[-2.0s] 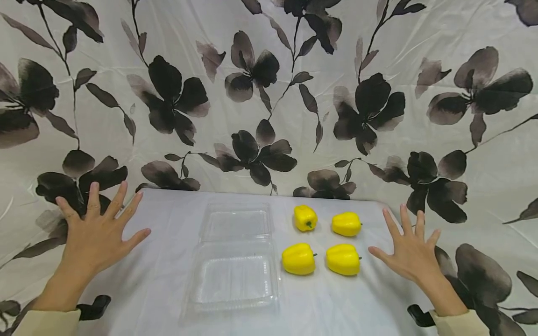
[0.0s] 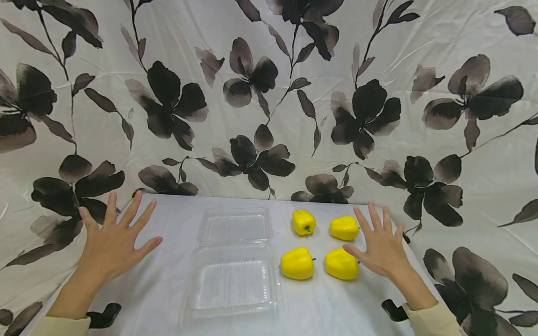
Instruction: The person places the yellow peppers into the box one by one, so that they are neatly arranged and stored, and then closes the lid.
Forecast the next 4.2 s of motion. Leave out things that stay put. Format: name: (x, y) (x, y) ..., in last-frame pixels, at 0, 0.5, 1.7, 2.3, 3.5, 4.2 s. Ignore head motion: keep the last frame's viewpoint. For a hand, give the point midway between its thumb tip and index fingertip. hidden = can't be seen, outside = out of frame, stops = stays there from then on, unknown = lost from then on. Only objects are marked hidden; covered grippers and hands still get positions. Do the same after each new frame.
left hand: (153, 219) (156, 219) (164, 224) (168, 229) (184, 256) (189, 269)

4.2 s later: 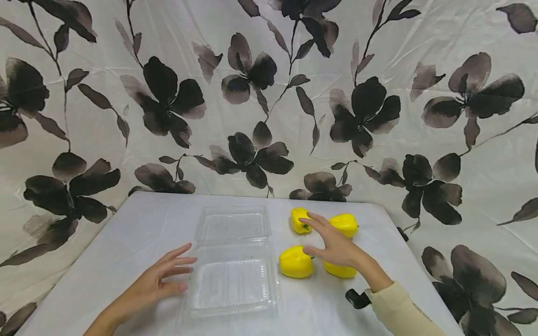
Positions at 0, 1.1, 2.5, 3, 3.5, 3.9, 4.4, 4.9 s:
yellow bell pepper: (296, 262) (296, 262) (296, 263) (297, 263) (298, 263) (301, 258) (297, 243) (283, 239)
left hand: (187, 268) (190, 277) stops
right hand: (293, 233) (286, 246) (287, 261) (289, 262) (290, 262) (293, 257) (288, 243) (274, 238)

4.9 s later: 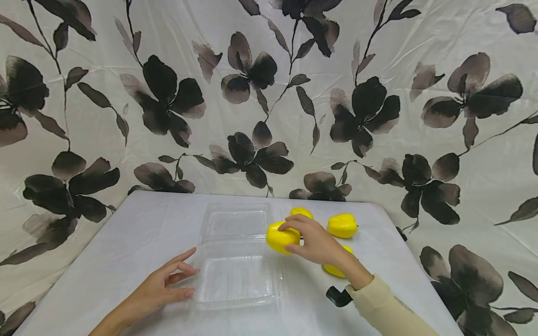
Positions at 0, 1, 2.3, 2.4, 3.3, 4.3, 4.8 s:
yellow bell pepper: (283, 238) (245, 247) (223, 257) (222, 257) (220, 261) stops
right hand: (274, 238) (237, 247) (214, 257) (214, 257) (211, 262) (211, 262) (216, 256)

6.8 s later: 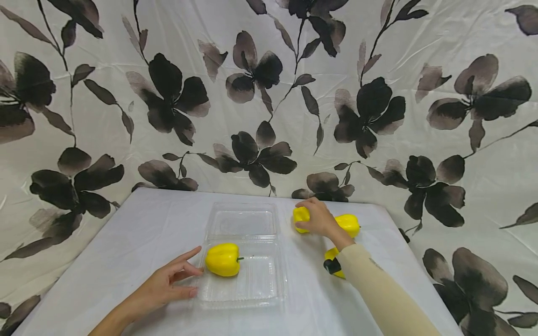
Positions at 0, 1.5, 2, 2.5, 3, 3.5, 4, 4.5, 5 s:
yellow bell pepper: (303, 220) (302, 221) (298, 218) (286, 215) (267, 225) (245, 249) (233, 267) (223, 277) (221, 282)
right hand: (289, 214) (290, 219) (287, 217) (276, 218) (258, 229) (238, 252) (226, 266) (218, 277) (215, 281)

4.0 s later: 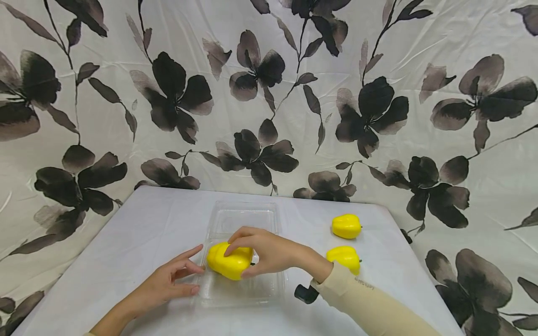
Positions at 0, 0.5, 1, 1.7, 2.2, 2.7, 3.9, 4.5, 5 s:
yellow bell pepper: (235, 263) (226, 273) (223, 278) (221, 282) stops
right hand: (227, 264) (219, 274) (217, 278) (215, 283) stops

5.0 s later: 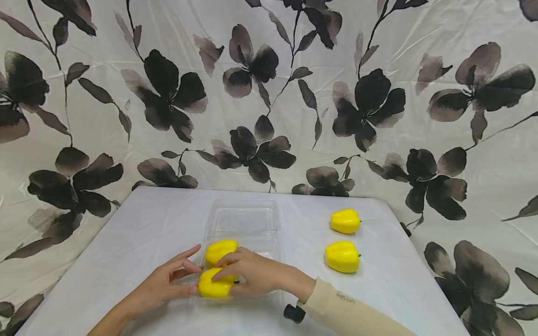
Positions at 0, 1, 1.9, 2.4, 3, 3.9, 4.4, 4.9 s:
yellow bell pepper: (342, 257) (342, 257) (342, 257) (342, 257) (342, 257) (342, 257) (341, 259) (325, 250)
right hand: (214, 285) (248, 262) (312, 242) (329, 250) (336, 257) (336, 256) (334, 258) (319, 250)

